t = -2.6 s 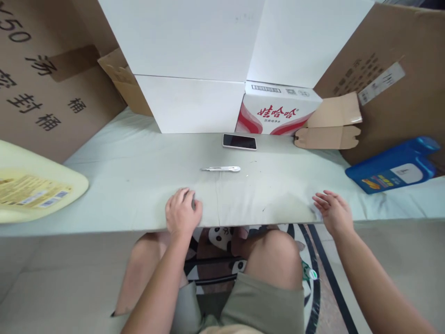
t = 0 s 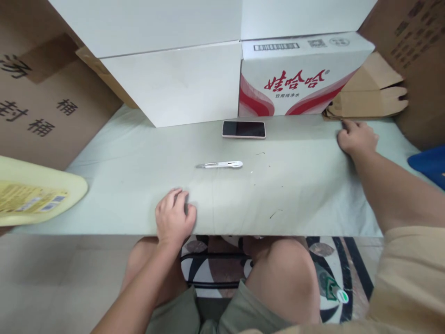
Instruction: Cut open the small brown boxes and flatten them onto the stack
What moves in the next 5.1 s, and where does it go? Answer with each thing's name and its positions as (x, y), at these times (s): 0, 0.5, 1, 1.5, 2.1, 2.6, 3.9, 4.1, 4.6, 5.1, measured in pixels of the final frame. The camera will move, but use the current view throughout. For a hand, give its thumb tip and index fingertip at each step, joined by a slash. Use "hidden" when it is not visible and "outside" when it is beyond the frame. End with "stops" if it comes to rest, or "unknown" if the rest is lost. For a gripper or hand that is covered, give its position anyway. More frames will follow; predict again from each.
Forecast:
small brown taped box: (108, 79) (108, 79) (108, 79) (111, 80) (58, 131) (116, 162) (149, 169) (149, 169) (148, 171) (156, 170)
left hand: (187, 204)/(187, 194) (186, 207)/(188, 199) (155, 164)/(159, 162) (127, 160)/(129, 157) (43, 177)/(35, 172) (70, 162)/(74, 149) (125, 153)/(129, 145) stops
right hand: (340, 129)/(344, 123) (338, 132)/(342, 139) (202, 132)/(192, 123) (112, 91)/(109, 86) (78, 129)/(83, 135) (179, 176)/(177, 174) (180, 185)/(174, 177) (178, 186)/(175, 178) (184, 194)/(175, 179) (201, 176)/(195, 160)

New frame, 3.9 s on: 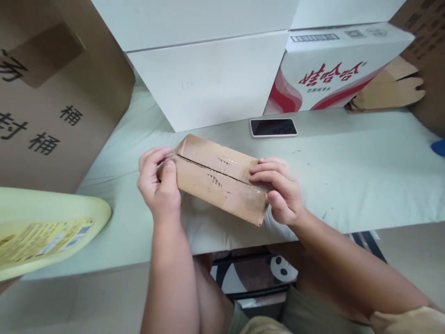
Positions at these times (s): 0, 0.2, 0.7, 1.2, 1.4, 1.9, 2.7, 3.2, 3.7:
left hand: (171, 163)/(173, 153) (171, 164)/(180, 155) (172, 165)/(181, 155) (171, 167)/(179, 155) (173, 166)/(180, 154) (174, 161)/(178, 148) (175, 164)/(184, 155) stops
right hand: (268, 194)/(249, 185) (265, 195)/(249, 186) (278, 204)/(257, 187) (277, 180)/(261, 163) (269, 184)/(259, 170) (267, 186)/(259, 171) (269, 190)/(259, 173) (271, 188)/(258, 164) (269, 184)/(256, 164)

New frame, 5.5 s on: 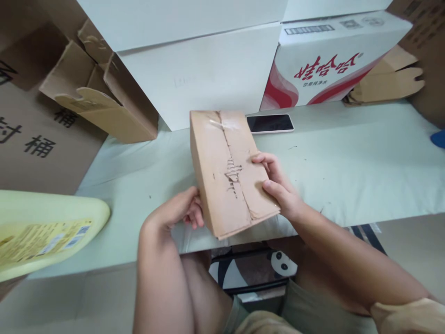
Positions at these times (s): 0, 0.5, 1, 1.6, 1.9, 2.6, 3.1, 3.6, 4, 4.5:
small brown taped box: (229, 173) (211, 198) (212, 204) (215, 208) (215, 209) (225, 220) stops
right hand: (260, 183)/(251, 165) (243, 208)/(229, 189) (242, 210)/(228, 190) (238, 206)/(232, 193) (240, 207)/(233, 196) (238, 212)/(212, 197) (233, 212)/(216, 196) (225, 210)/(205, 184) (226, 213)/(205, 188) (237, 196)/(214, 182)

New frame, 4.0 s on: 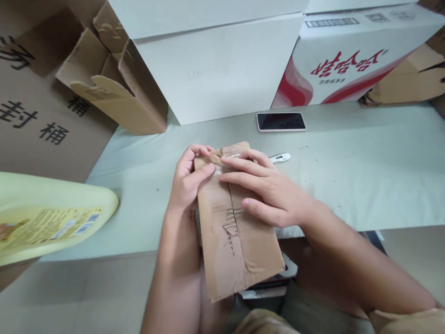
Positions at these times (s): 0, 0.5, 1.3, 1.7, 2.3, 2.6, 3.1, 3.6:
small brown taped box: (236, 219) (236, 219) (235, 213) (250, 202) (246, 204) stops
white utility knife: (280, 159) (280, 159) (285, 126) (295, 179) (273, 194) (271, 193) (272, 199) (285, 202)
left hand: (220, 169)/(204, 159) (220, 171)/(207, 161) (210, 165)/(198, 156) (224, 163)/(211, 157) (226, 164)/(208, 158) (226, 164)/(209, 157) (227, 163)/(209, 157) (224, 158)/(211, 155)
right hand: (239, 208)/(216, 183) (249, 191)/(225, 177) (285, 144)/(286, 136) (277, 189)/(261, 168) (260, 192)/(247, 187) (257, 193)/(247, 188) (256, 194)/(250, 190) (262, 200)/(260, 196)

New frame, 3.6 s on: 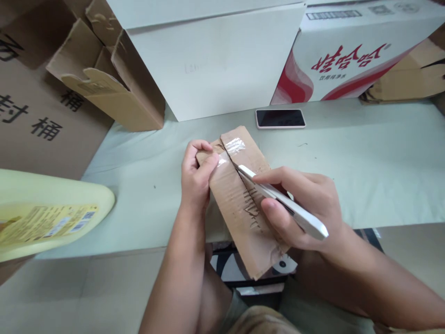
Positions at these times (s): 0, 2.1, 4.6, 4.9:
small brown taped box: (243, 201) (219, 148) (234, 204) (222, 189)
left hand: (221, 155)/(208, 152) (139, 144)/(162, 134) unknown
right hand: (259, 197)/(257, 194) (261, 176)/(264, 131) (281, 143)/(276, 148) (268, 165)/(265, 145)

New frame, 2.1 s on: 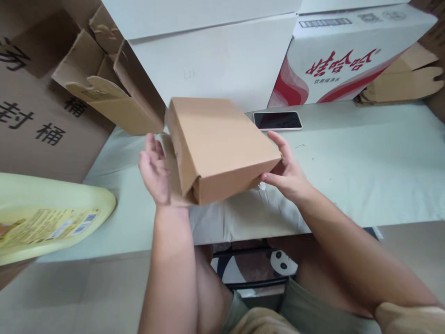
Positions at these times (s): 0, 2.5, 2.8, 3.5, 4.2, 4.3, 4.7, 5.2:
small brown taped box: (217, 150) (232, 205) (221, 190) (207, 150) outside outside (419, 69) (419, 63)
right hand: (258, 177)/(260, 133) (278, 145)/(273, 150) (265, 166)/(262, 147) (294, 148)/(275, 152) outside outside (400, 86)/(392, 93) (361, 82)/(363, 83)

